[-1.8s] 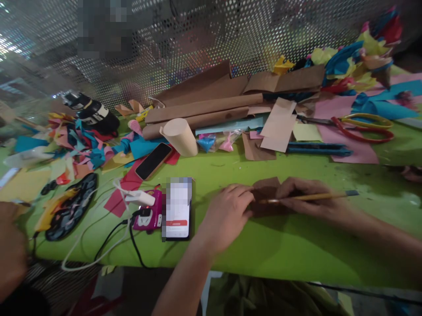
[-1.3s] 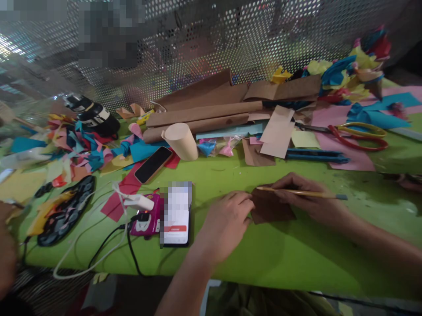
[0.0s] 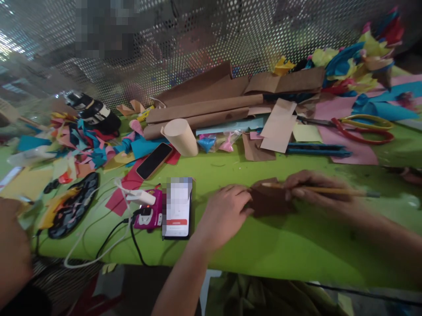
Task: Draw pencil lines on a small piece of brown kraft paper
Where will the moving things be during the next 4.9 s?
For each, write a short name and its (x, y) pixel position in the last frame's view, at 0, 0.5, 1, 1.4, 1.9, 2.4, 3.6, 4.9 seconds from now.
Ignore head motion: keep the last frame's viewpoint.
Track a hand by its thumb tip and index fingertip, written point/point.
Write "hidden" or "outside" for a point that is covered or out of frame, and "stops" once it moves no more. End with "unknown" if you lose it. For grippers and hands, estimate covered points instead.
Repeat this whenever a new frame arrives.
yellow wooden pencil: (320, 190) (347, 173) (298, 185) (299, 187) (319, 181) (332, 177) (303, 193) (334, 187)
left hand: (250, 210)/(253, 204) (261, 204)/(262, 187) (291, 238)/(276, 203) (293, 240)/(278, 203) (288, 239)/(276, 206) (289, 240)/(279, 208) (291, 243)/(279, 208) (290, 242)/(278, 215)
right hand: (287, 189)/(279, 190) (313, 165)/(294, 169) (278, 185)/(280, 189) (277, 186)/(279, 191) (289, 178)/(298, 187) (301, 175)/(308, 182) (274, 193)/(282, 199) (297, 183)/(304, 191)

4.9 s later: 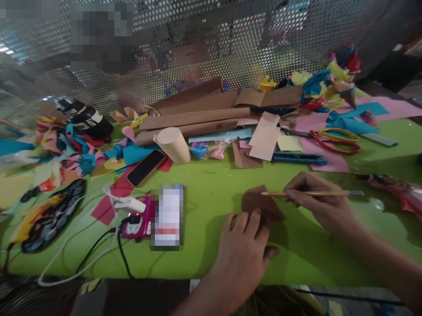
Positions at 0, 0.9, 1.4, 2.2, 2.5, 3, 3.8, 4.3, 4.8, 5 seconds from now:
yellow wooden pencil: (313, 193) (305, 198) (321, 191) (290, 210) (309, 200) (323, 194) (289, 213) (317, 198) (315, 204) (311, 205)
left hand: (278, 248)/(267, 221) (278, 253)/(267, 222) (277, 251)/(269, 223) (274, 251)/(267, 235) (277, 252)/(268, 224) (276, 251)/(267, 222) (280, 267)/(262, 229) (278, 264)/(262, 230) (278, 264)/(263, 228) (272, 269)/(261, 235)
right hand: (281, 190)/(288, 197) (280, 195)/(285, 203) (291, 187)/(301, 198) (265, 210)/(272, 217) (279, 197)/(290, 207) (288, 192)/(301, 202) (263, 215)/(271, 222) (290, 196)/(301, 206) (286, 202)/(298, 213) (280, 205)/(293, 215)

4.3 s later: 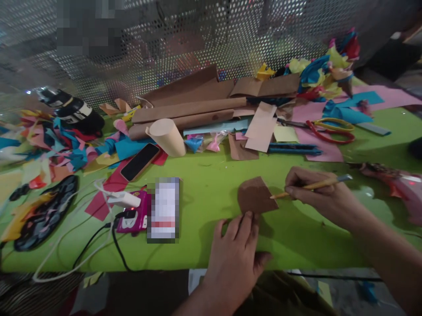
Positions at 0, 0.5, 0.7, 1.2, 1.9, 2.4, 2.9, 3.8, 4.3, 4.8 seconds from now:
yellow wooden pencil: (311, 187) (309, 193) (304, 195) (287, 209) (310, 192) (321, 187) (326, 174) (277, 174) (265, 183) (265, 183)
small brown kraft paper piece: (256, 196) (257, 196) (256, 197) (254, 198) (257, 197) (260, 197) (255, 198) (248, 178) (272, 165) (257, 161)
left hand: (272, 251)/(257, 220) (272, 252)/(258, 218) (266, 256)/(255, 224) (266, 259)/(254, 225) (262, 257)/(253, 226) (259, 255)/(252, 225) (247, 198)/(234, 181) (243, 176)/(242, 176) (267, 159)/(256, 162) (256, 159)/(249, 152)
right hand: (285, 187)/(295, 196) (281, 192)/(291, 203) (274, 196)/(287, 205) (261, 212)/(269, 218) (285, 193)/(297, 203) (292, 187)/(307, 197) (293, 168)/(289, 166) (279, 171)/(255, 161) (286, 169)/(277, 168) (281, 153)/(272, 160)

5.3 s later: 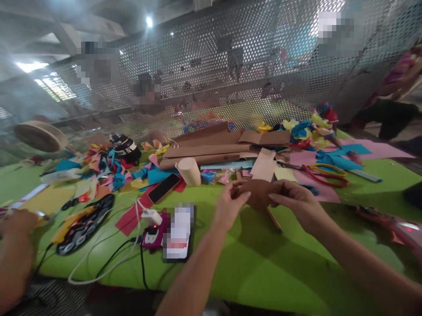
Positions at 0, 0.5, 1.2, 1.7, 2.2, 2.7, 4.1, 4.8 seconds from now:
small brown kraft paper piece: (259, 193) (256, 189) (264, 188) (264, 191) (265, 187) (263, 189) (266, 192) (269, 190)
left hand: (253, 194)/(247, 183) (253, 194)/(250, 195) (260, 197)/(263, 197) (262, 198)/(264, 189) (256, 202)/(258, 206) (259, 200)/(261, 187) (253, 202)/(262, 186) (248, 204)/(262, 186)
right hand: (266, 194)/(269, 193) (275, 189)/(265, 183) (267, 191)/(267, 196) (266, 192)/(265, 196) (267, 191)/(269, 197) (270, 186)/(272, 192) (269, 187)/(270, 193) (275, 182)/(267, 192)

